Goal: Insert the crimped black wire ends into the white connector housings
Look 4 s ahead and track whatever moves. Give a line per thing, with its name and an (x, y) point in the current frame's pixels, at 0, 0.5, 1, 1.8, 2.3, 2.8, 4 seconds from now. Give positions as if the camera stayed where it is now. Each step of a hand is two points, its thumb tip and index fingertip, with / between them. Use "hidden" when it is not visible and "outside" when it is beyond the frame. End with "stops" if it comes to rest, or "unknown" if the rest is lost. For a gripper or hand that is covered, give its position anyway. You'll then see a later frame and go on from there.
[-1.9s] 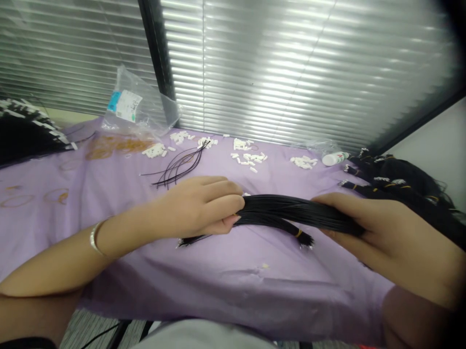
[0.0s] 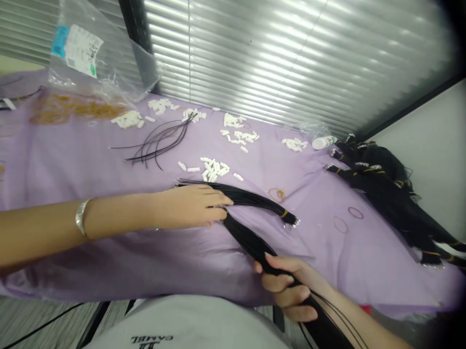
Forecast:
bundle of black crimped wires: (277, 266) (270, 269) (270, 272) (261, 280) (256, 281) (256, 283) (255, 272)
yellow rubber band: hidden (242, 195) (241, 196) (230, 215) (222, 209) hidden (227, 203)
left hand: (215, 218)/(222, 216) (233, 199)/(231, 195) (226, 194)/(237, 193) (224, 212)/(231, 217) (199, 172)/(207, 169) unknown
right hand: (270, 257)/(264, 271) (270, 252)/(271, 274) (261, 256)/(270, 282) (262, 280)/(259, 303) (261, 280)/(257, 302) (260, 285)/(253, 304) (256, 271)/(252, 289)

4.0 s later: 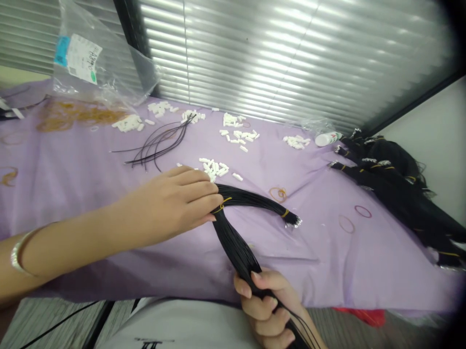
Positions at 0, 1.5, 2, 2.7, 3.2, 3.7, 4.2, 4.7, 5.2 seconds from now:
bundle of black crimped wires: (251, 274) (250, 267) (247, 269) (245, 269) (245, 269) (245, 271) (244, 270) (241, 272) (241, 272)
yellow rubber band: (222, 204) (214, 205) (208, 208) (207, 209) (207, 209) (206, 203) (208, 202) (199, 206) (200, 204)
left hand: (215, 215)/(222, 203) (212, 202)/(211, 201) (205, 196)/(204, 201) (201, 199)/(198, 203) (207, 201)/(206, 200) (194, 156)/(190, 158) (204, 165)/(197, 169) (203, 159)/(192, 162) (193, 150)/(185, 153)
right hand: (254, 273)/(250, 292) (248, 269)/(244, 284) (247, 277)/(242, 291) (248, 278)/(242, 291) (249, 278)/(241, 292) (249, 279)/(242, 294) (247, 280)/(241, 293) (244, 285)/(236, 299) (244, 281)/(238, 295)

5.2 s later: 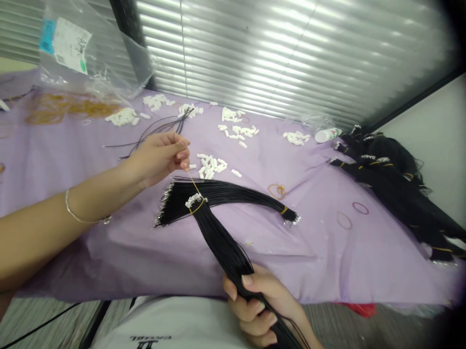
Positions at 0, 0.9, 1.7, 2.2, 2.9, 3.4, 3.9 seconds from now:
bundle of black crimped wires: (239, 269) (239, 269) (232, 274) (233, 274) (236, 268) (232, 265) (232, 213)
yellow rubber band: (197, 201) (193, 202) (171, 226) (169, 224) hidden hidden hidden
left hand: (190, 145)/(181, 148) (188, 148)/(173, 145) (143, 170)/(132, 170) (129, 153)/(109, 152) (87, 147)/(64, 144) (104, 127)/(93, 98) (216, 222)/(230, 214)
right hand: (242, 279)/(236, 293) (243, 280)/(235, 295) (239, 298)/(230, 309) (240, 297)/(230, 309) (240, 289)/(233, 301) (236, 301)/(239, 300) (262, 228)/(256, 220)

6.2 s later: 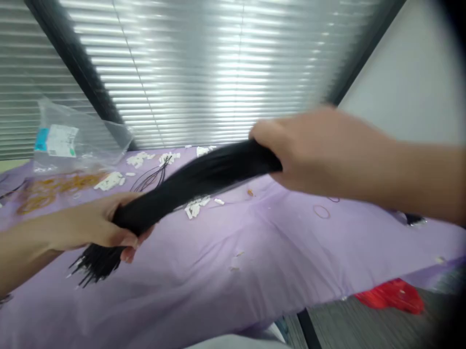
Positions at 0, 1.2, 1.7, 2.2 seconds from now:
bundle of black crimped wires: (204, 174) (227, 232) (227, 232) (235, 227)
bundle of black crimped wires: (214, 221) (214, 221) (214, 221) (235, 210)
left hand: (145, 232)/(144, 226) outside/(158, 269) unknown
right hand: (283, 160)/(269, 156) (293, 294)/(266, 279) unknown

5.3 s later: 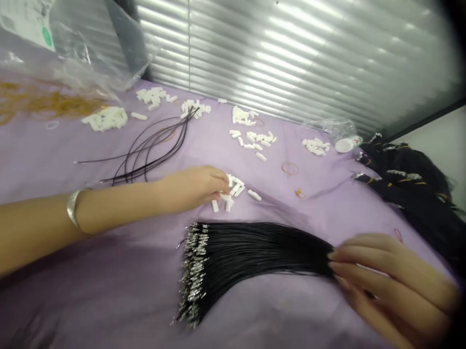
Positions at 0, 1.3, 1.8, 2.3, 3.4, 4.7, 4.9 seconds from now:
bundle of black crimped wires: (271, 234) (252, 244) stops
white connector housing: hidden (199, 190) (197, 192) (217, 189) (213, 201) (213, 192) (213, 195)
single black crimped wire: hidden (212, 227) (219, 209) (230, 196) (223, 208) (223, 198) (222, 201)
left hand: (225, 197)/(231, 202) (199, 183)/(201, 168) (209, 198)/(210, 178) (224, 193)/(228, 180) (219, 204)/(219, 202) (217, 195)/(220, 190) (217, 197)/(220, 192)
right hand: (327, 279)/(316, 272) (213, 228)/(209, 233) (219, 213)/(219, 214) (231, 194)/(232, 202) (226, 207)/(230, 215) (225, 220)/(224, 223) (222, 220)/(222, 225)

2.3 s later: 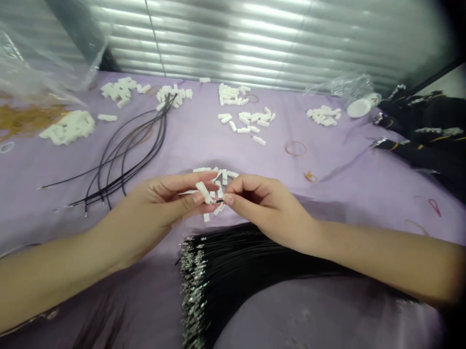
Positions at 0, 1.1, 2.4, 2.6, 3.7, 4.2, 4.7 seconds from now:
white connector housing: (205, 193) (204, 207) (201, 196) (203, 199) stops
single black crimped wire: (222, 201) (217, 213) (216, 200) (216, 204) (215, 208) (216, 206) (217, 205)
left hand: (213, 197)/(218, 178) (212, 210)/(212, 207) (206, 199)/(210, 192) (208, 202)/(212, 193) (213, 209)/(215, 204) (214, 206)/(215, 209) (213, 207)/(215, 210)
right hand: (222, 198)/(225, 207) (220, 211)/(226, 221) (221, 227)/(222, 229) (219, 226)/(221, 231) (222, 213)/(224, 217) (230, 206)/(235, 213) (224, 210)/(228, 216)

